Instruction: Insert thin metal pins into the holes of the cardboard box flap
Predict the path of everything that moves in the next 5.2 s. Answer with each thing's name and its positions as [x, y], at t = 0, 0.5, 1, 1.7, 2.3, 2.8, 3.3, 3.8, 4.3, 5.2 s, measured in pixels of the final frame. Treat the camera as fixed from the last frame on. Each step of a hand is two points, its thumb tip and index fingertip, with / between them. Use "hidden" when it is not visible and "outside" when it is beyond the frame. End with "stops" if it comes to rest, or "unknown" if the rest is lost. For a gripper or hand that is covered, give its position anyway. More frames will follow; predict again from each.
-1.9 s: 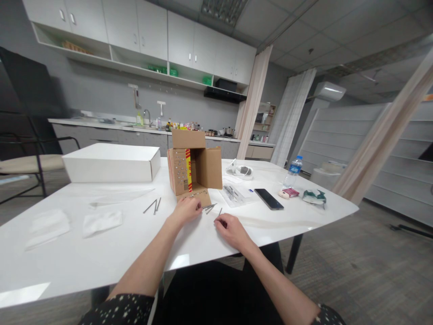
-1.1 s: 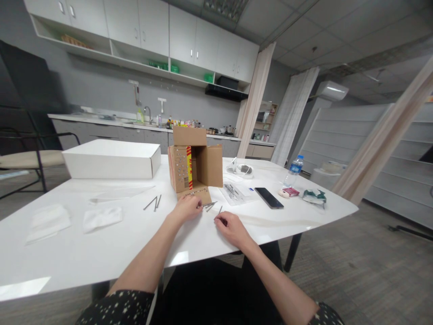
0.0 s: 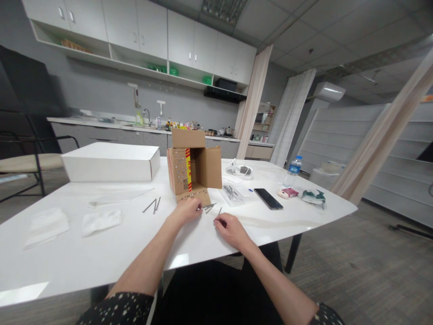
left hand: [200, 210]/[200, 210] [200, 210]/[201, 211] [199, 210]/[200, 211] [199, 210]/[200, 211] [202, 211]/[200, 213] [202, 211]/[201, 212] [203, 211]/[203, 210] [199, 207]/[200, 202] stops

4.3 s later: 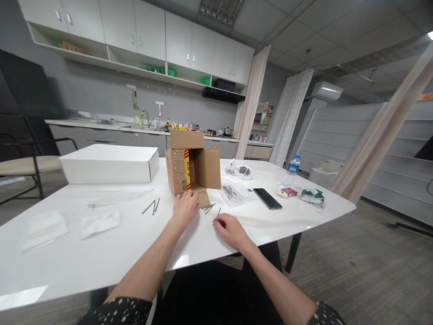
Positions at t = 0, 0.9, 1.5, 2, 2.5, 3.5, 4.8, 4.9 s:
left hand: [196, 202]/[197, 201] [198, 204]/[199, 203] [199, 205]/[199, 204] [199, 207]/[199, 207] [200, 209]/[200, 207] [200, 211]/[200, 208] [202, 212]/[206, 211] [204, 213]/[207, 211]

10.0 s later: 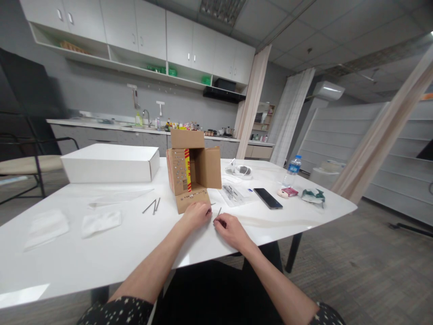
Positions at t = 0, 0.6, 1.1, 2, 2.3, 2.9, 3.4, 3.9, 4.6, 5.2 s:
left hand: [209, 213]/[209, 215] [211, 214]/[212, 216] [208, 213]/[210, 211] [209, 212]/[209, 212] [206, 210]/[207, 210] [206, 205]/[208, 207] [209, 205]/[211, 205] [210, 205]/[211, 206] [211, 215]/[212, 217] [205, 211]/[209, 209]

